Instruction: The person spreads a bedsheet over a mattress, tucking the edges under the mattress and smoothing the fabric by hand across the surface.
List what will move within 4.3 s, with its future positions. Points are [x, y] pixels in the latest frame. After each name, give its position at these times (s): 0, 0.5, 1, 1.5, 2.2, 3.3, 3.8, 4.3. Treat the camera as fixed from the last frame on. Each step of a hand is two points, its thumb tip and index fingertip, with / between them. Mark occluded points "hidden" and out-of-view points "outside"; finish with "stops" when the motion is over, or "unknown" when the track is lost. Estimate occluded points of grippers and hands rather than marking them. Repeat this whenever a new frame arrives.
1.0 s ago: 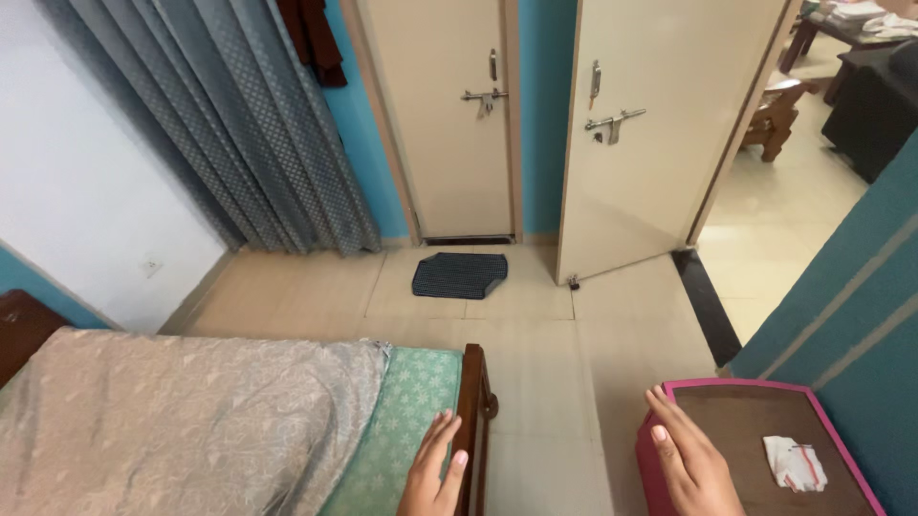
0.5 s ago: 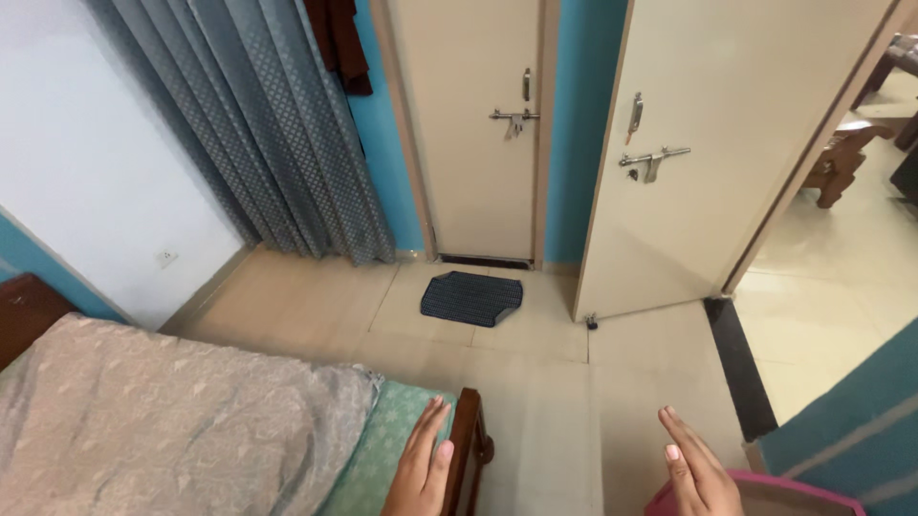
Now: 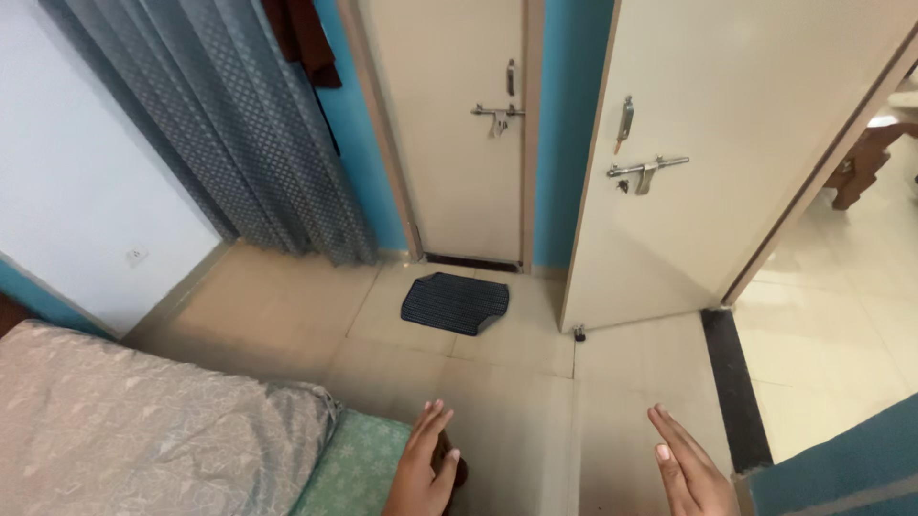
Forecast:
left hand: [452, 450]/[449, 409] [452, 330]/[447, 308] [419, 249]/[416, 228] [411, 210]/[402, 196] [377, 215]/[353, 204] [249, 233]/[219, 229] [254, 225]/[226, 236] [270, 263]/[246, 275]
right hand: [663, 445]/[656, 413] [598, 332]/[598, 312] [544, 256]/[551, 241] [522, 193]/[529, 180] [441, 177]/[435, 161] [290, 169]/[275, 168] [260, 170]/[243, 170] [220, 198]/[193, 203]

